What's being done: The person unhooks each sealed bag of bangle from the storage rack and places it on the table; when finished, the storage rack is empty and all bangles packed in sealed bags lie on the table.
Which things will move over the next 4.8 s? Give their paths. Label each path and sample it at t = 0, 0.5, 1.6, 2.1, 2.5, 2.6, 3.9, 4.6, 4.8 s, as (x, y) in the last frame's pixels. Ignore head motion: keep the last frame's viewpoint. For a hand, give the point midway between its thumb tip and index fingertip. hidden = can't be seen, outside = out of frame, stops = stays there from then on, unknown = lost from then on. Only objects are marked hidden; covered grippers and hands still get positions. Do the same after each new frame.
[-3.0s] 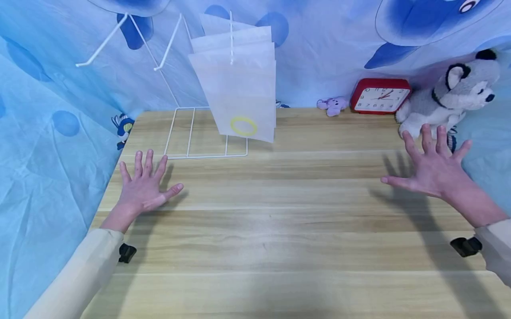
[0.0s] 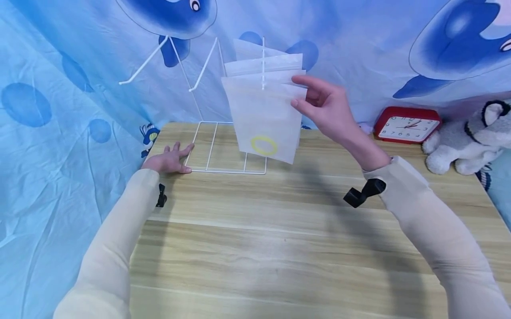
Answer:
sealed white bag with yellow bangle: (265, 119) (265, 118) (266, 124) (277, 137) (308, 146) (316, 148) (447, 190) (457, 203) (459, 206)
right hand: (288, 88) (276, 84) (272, 85) (289, 95) (322, 108) (331, 111) (480, 161) unknown

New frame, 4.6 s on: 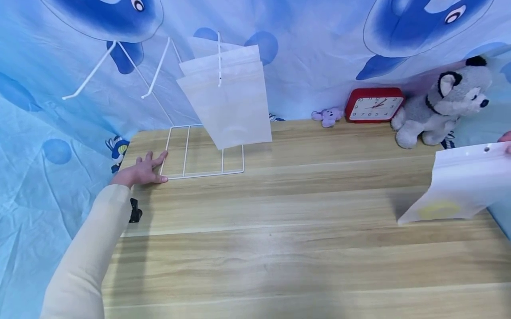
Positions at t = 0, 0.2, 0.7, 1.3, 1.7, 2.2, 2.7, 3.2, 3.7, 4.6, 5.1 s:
sealed white bag with yellow bangle: (440, 183) (438, 182) (434, 181) (431, 187) (432, 186) (433, 186) (431, 186) (406, 217) stops

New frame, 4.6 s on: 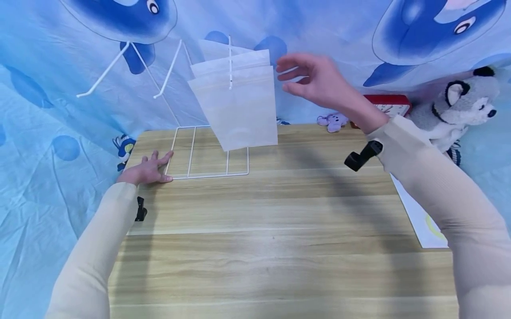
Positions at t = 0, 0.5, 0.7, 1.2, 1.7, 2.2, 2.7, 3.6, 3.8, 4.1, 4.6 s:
sealed white bag with white bangle: (238, 108) (238, 108) (238, 108) (239, 110) (238, 110) (239, 114) (241, 122) (261, 131) (277, 134) (303, 140) (346, 153)
right hand: (276, 73) (248, 70) (242, 71) (236, 74) (236, 74) (236, 78) (239, 84) (268, 94) (288, 98) (319, 106) (369, 121)

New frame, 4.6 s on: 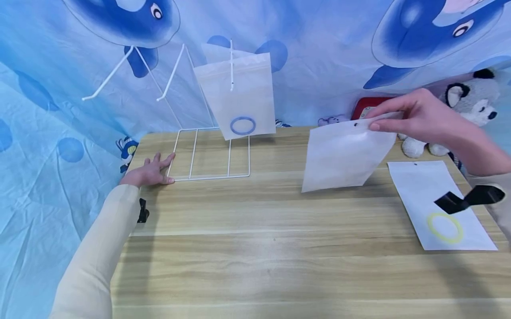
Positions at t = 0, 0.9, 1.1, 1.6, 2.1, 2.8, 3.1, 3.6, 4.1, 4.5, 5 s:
sealed white bag with white bangle: (347, 154) (377, 177) (370, 174) (365, 174) (363, 173) (366, 175) (369, 172) (372, 170) (373, 167) (373, 167) (361, 173)
right hand: (369, 123) (397, 138) (385, 132) (373, 137) (367, 136) (362, 138) (361, 138) (357, 136) stops

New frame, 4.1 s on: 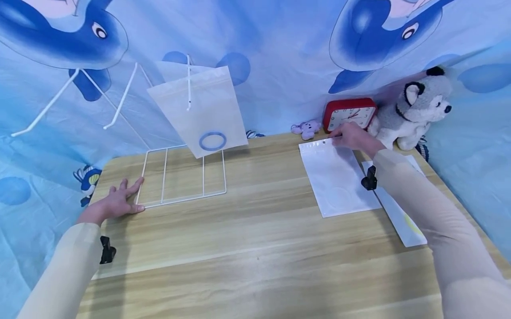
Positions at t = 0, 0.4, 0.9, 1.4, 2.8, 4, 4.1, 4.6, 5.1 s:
sealed white bag with white bangle: (337, 176) (336, 176) (321, 187) stops
right hand: (329, 140) (328, 142) (329, 141) (330, 132) (224, 69) (210, 73) (208, 74) (193, 79) (194, 80)

